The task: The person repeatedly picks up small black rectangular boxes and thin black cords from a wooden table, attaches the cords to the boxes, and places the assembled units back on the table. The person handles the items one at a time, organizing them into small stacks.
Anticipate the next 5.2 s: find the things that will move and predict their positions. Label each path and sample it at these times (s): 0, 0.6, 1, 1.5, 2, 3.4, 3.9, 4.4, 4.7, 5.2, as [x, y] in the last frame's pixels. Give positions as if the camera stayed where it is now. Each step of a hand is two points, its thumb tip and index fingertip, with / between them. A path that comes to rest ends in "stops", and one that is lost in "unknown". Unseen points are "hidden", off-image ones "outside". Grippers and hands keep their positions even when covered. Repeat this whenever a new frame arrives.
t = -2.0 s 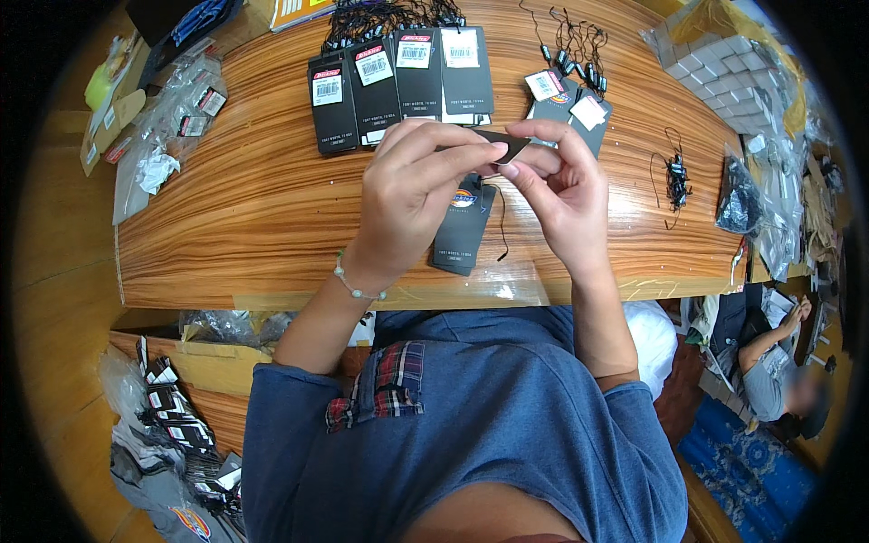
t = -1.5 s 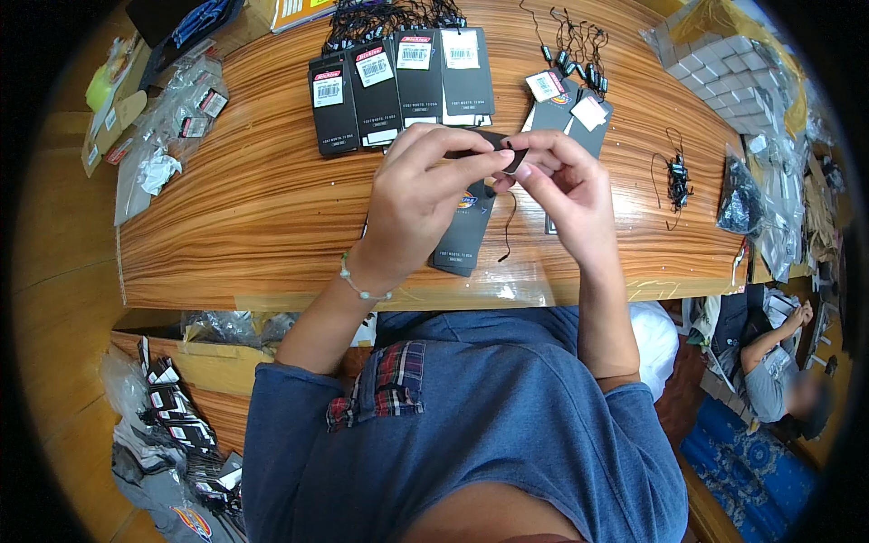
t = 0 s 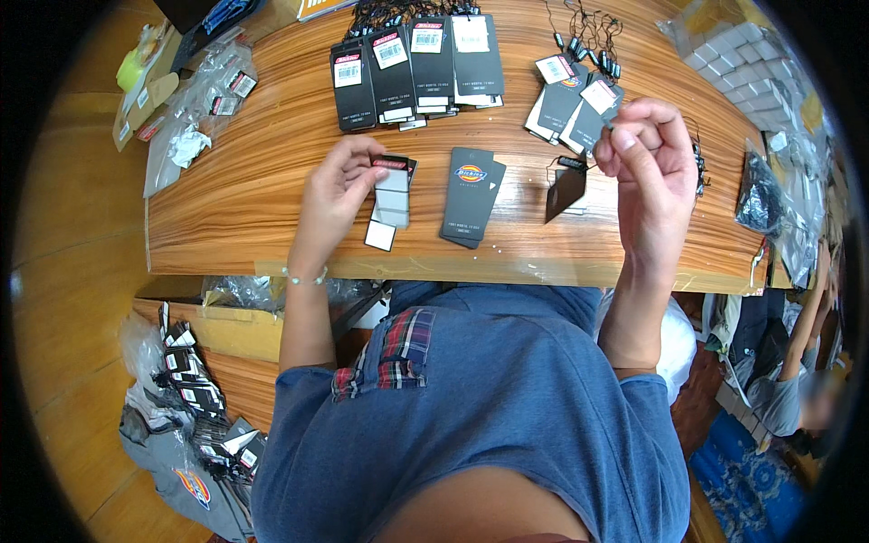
black hang tag with barcode label: [565, 194] [562, 199] [562, 174] [590, 210] [584, 185] [556, 151] [571, 182] [560, 156] [563, 136] [579, 142]
black cord with plastic seal: [576, 162] [577, 172] [605, 155] [622, 168] [597, 154] [588, 114] [570, 116] [570, 122] [575, 121] [562, 127]
narrow black and white label strip: [391, 191] [530, 155] [525, 105] [559, 160] [558, 153] [490, 93] [515, 128] [522, 143] [556, 138] [554, 138]
left hand: [385, 169]/[379, 146] [537, 136]/[536, 106] [527, 121]/[533, 105] [578, 176]/[572, 165] [557, 131]/[561, 100] [519, 135]/[542, 128] [538, 131]/[535, 115] [535, 116]/[531, 100] [542, 127]/[537, 113] [529, 116]/[523, 114]
right hand: [621, 130]/[622, 110] [577, 140]/[585, 118] [648, 119]/[651, 93] [685, 127]/[680, 98] [596, 135]/[610, 110] [670, 100]/[659, 95] [658, 95]/[648, 91] [665, 99]/[651, 91] [677, 99]/[659, 91] [670, 110]/[655, 99]

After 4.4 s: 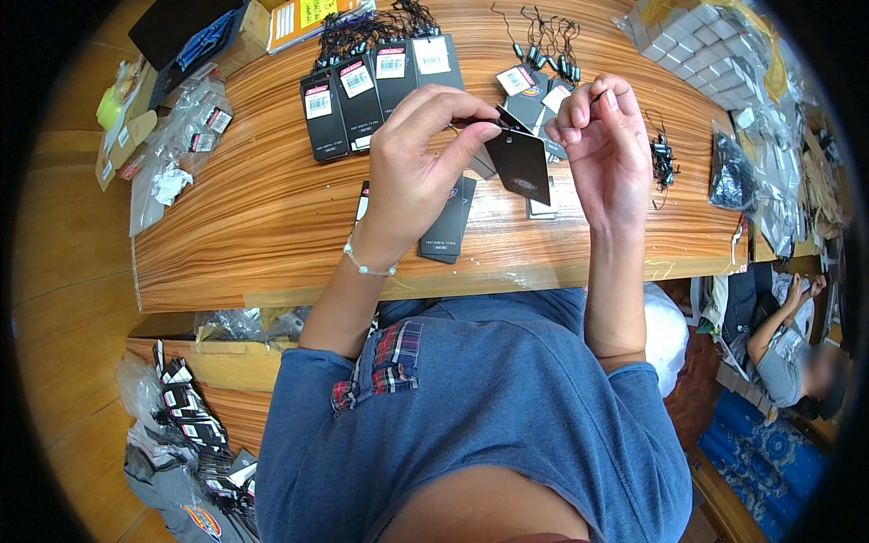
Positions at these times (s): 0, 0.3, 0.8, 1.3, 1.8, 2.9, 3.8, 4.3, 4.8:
black hang tag with barcode label: [520, 166] [522, 146] [537, 149] [497, 162] [490, 161] [502, 175] [568, 158] [510, 102] [512, 112]
black cord with plastic seal: [527, 132] [531, 130] [520, 137] [492, 129] [500, 130] [509, 163] [633, 82] [557, 37] [536, 42]
narrow black and white label strip: [479, 159] [510, 149] [509, 150] [486, 178] [495, 170] hidden hidden hidden hidden
left hand: [493, 131]/[488, 116] [501, 140]/[495, 128] [488, 131]/[483, 130] [480, 119]/[478, 112] [475, 112]/[489, 105] [505, 147]/[509, 144] [569, 152]/[559, 112] [517, 78]/[525, 51] [522, 90]/[517, 47]
right hand: [616, 96]/[601, 90] [628, 95]/[610, 89] [621, 106]/[606, 98] [572, 121]/[560, 116] [535, 137]/[537, 118] [514, 160]/[520, 137] [630, 90]/[606, 97] outside outside/[538, 10]

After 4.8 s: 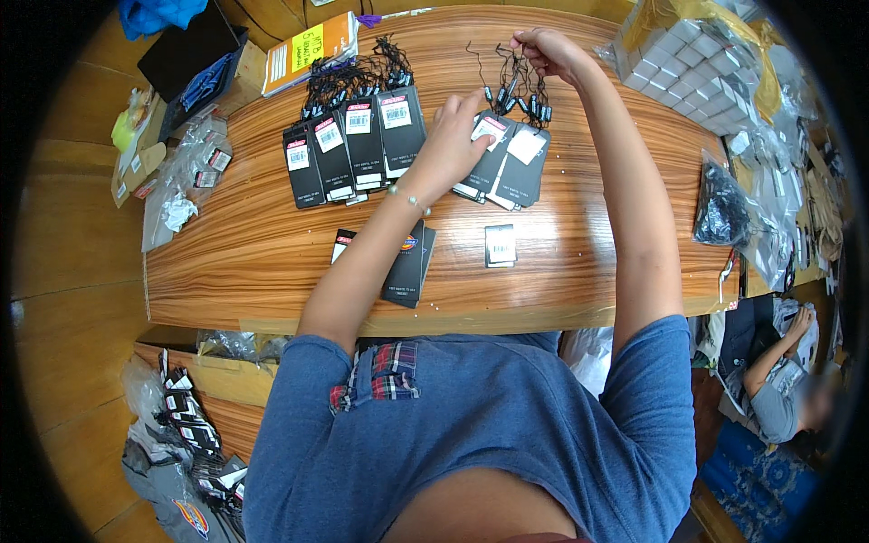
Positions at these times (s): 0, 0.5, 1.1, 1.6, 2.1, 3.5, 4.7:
black logo hang tag: [405, 263] [402, 259] [407, 258] [404, 262] [461, 265] [508, 305] [450, 233]
small barcode tag: [500, 244] [500, 244] [499, 245] [505, 250] [467, 258] [504, 301] [450, 220]
black cord with plastic seal: hidden hidden hidden hidden hidden [525, 265] [473, 226]
left hand: [489, 136]/[484, 92] [398, 236]/[393, 201] [401, 266]/[395, 214] [400, 246]/[395, 221] [451, 250]/[449, 234] [505, 288]/[511, 284] [441, 213]/[435, 200]
right hand: [515, 32]/[513, 47] [523, 43]/[521, 50] [509, 246]/[508, 220] [507, 248]/[513, 231] [492, 250]/[499, 228] [583, 257]/[564, 245] [472, 229]/[477, 229]

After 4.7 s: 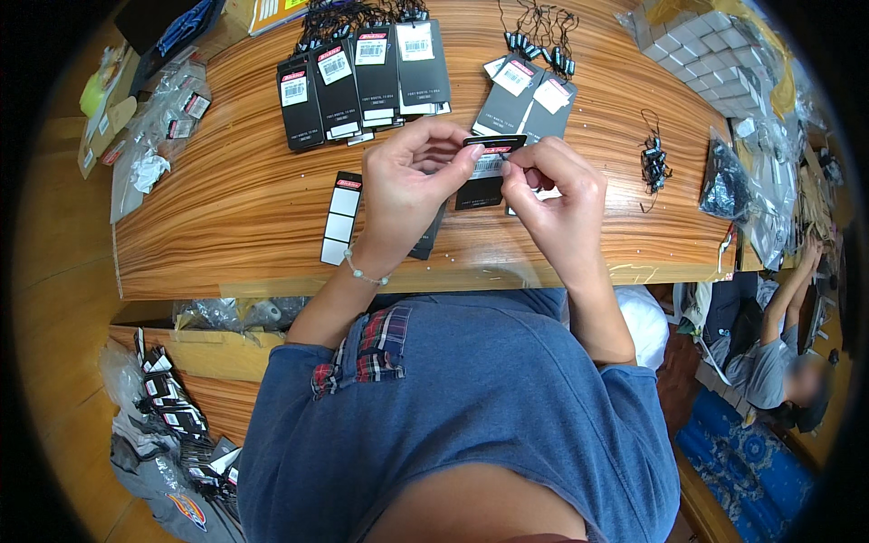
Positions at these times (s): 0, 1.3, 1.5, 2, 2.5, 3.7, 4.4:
black logo hang tag: [485, 174] [497, 140] [490, 140] [511, 165] [492, 190] [494, 206] [484, 194]
small barcode tag: [490, 159] [502, 146] [502, 152] [501, 170] [501, 191] hidden hidden
black cord with plastic seal: [513, 168] [506, 158] [511, 155] [553, 139] [484, 194] [476, 197] [448, 230]
narrow black and white label strip: [341, 217] [341, 217] [341, 217] [341, 217] [341, 220] [469, 179] [482, 157]
left hand: [477, 152]/[469, 137] [490, 162]/[483, 150] [491, 168]/[490, 152] [486, 170]/[491, 156] [352, 211]/[354, 166] [482, 159]/[481, 135] [478, 161]/[484, 143]
right hand: [512, 171]/[518, 172] [509, 147]/[513, 151] [516, 150]/[513, 137] [618, 110]/[604, 105] [567, 185]/[561, 144] [509, 154]/[527, 125] [506, 147]/[516, 123]

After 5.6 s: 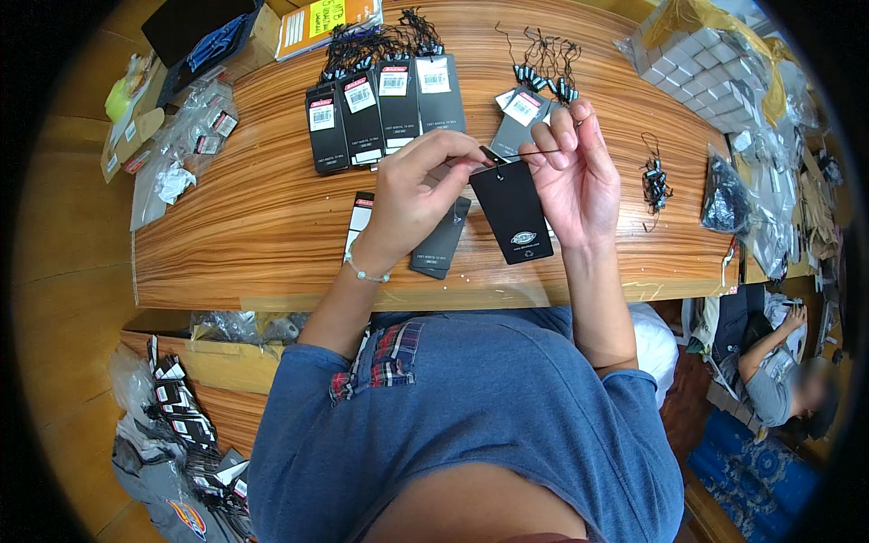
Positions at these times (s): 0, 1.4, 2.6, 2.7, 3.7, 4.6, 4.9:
black logo hang tag: [512, 212] [475, 250] [523, 208] [523, 213] [486, 204] [480, 221] [475, 214]
small barcode tag: hidden hidden [523, 192] [523, 195] hidden hidden [485, 210]
black cord with plastic seal: [513, 156] [494, 187] [524, 178] [521, 178] [501, 163] [505, 209] [512, 185]
narrow black and white label strip: [478, 166] hidden [471, 197] [470, 197] [494, 195] hidden hidden
left hand: [476, 169]/[475, 157] [473, 187]/[478, 173] [500, 180]/[497, 137] [497, 178]/[491, 134] [492, 172]/[486, 151] [495, 204]/[502, 191] [493, 186]/[501, 172]
right hand: [597, 117]/[587, 114] [572, 166]/[556, 172] [622, 121]/[610, 115] [624, 121]/[613, 115] [530, 173]/[534, 149] [515, 208]/[514, 185] [530, 189]/[526, 176]

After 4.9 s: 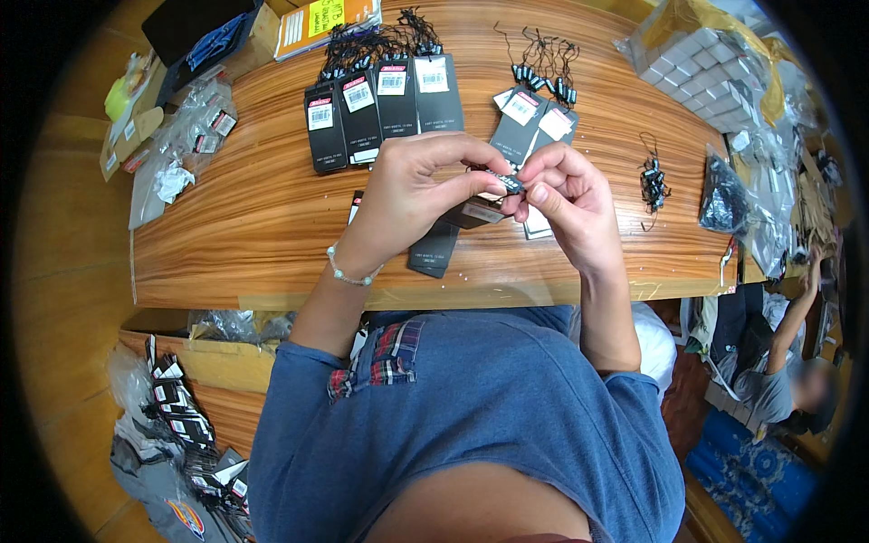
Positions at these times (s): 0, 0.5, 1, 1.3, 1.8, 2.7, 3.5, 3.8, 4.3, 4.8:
black logo hang tag: [474, 212] [486, 216] [538, 214] [545, 195] [547, 171] [512, 129] stops
small barcode tag: [483, 208] [495, 214] [545, 214] [546, 192] [562, 147] [521, 107] stops
black cord with plastic seal: [511, 183] [516, 192] [567, 148] [602, 156] [604, 109] [533, 71] hidden hidden hidden hidden
black logo hang tag: [433, 244] [433, 244] [433, 244] [433, 244] [433, 244] [433, 244] [431, 236] [430, 243] [423, 232] [503, 243]
small barcode tag: [538, 223] [538, 223] [538, 223] [538, 223] [538, 223] [538, 223] [538, 219] [542, 213] [546, 214] [503, 231]
left hand: [492, 184]/[499, 170] [500, 192]/[507, 178] [531, 209]/[527, 152] [545, 203]/[546, 172] [551, 144]/[558, 123] [484, 174]/[475, 120] [435, 221]/[427, 178] [432, 205]/[425, 171] [426, 189]/[423, 161] [485, 228]/[484, 194]
right hand: [528, 187]/[524, 174] [529, 189]/[530, 182] [566, 161]/[547, 168] [602, 159]/[577, 151] [667, 75]/[645, 74] [557, 33]/[552, 43] [545, 220]/[549, 195] [543, 210]/[553, 188] [550, 202]/[554, 191] [505, 230]/[519, 218]

